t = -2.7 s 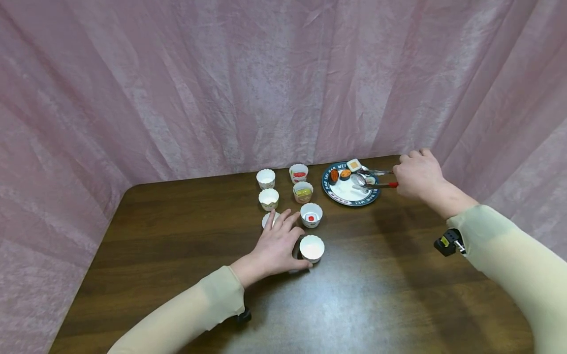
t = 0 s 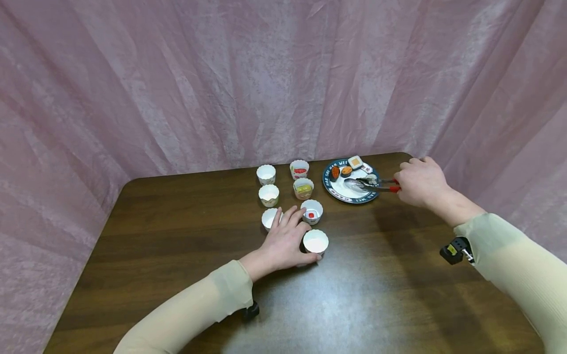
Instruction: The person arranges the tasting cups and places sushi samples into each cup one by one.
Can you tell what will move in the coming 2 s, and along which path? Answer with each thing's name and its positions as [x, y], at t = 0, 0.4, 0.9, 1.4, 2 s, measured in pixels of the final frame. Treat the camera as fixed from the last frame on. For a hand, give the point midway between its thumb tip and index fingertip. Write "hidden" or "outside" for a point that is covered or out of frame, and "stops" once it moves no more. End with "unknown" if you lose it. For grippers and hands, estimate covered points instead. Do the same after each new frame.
metal tongs with red handle: [392, 186] [392, 184] [395, 185] [379, 208] [357, 217]
silver fish nigiri sushi: [354, 184] [353, 185] [351, 189] [333, 216] [325, 233]
right hand: [399, 189] [399, 186] [401, 185] [386, 199] [361, 209]

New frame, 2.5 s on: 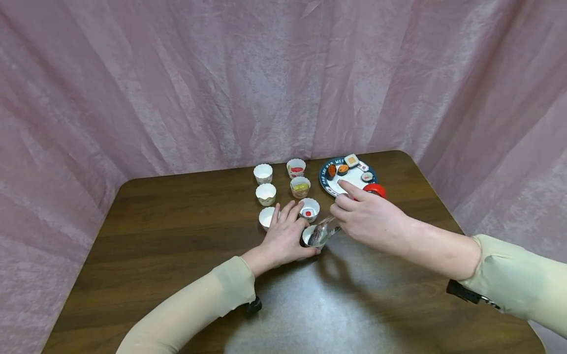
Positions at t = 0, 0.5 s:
metal tongs with red handle: [346, 214] [361, 210]
right hand: [345, 214] [364, 200]

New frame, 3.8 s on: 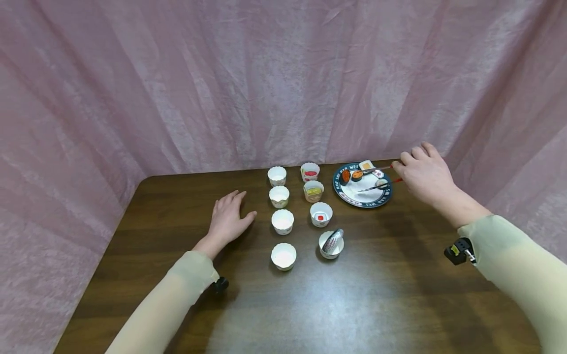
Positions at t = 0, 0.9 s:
metal tongs with red handle: [394, 174] [376, 157]
right hand: [396, 169] [368, 151]

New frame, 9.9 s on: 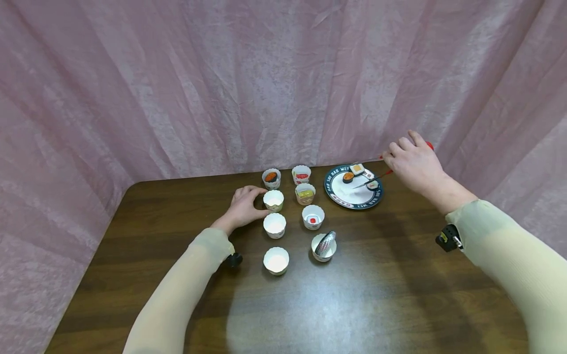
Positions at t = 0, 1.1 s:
metal tongs with red handle: [391, 165] [373, 158]
right hand: [387, 155] [371, 156]

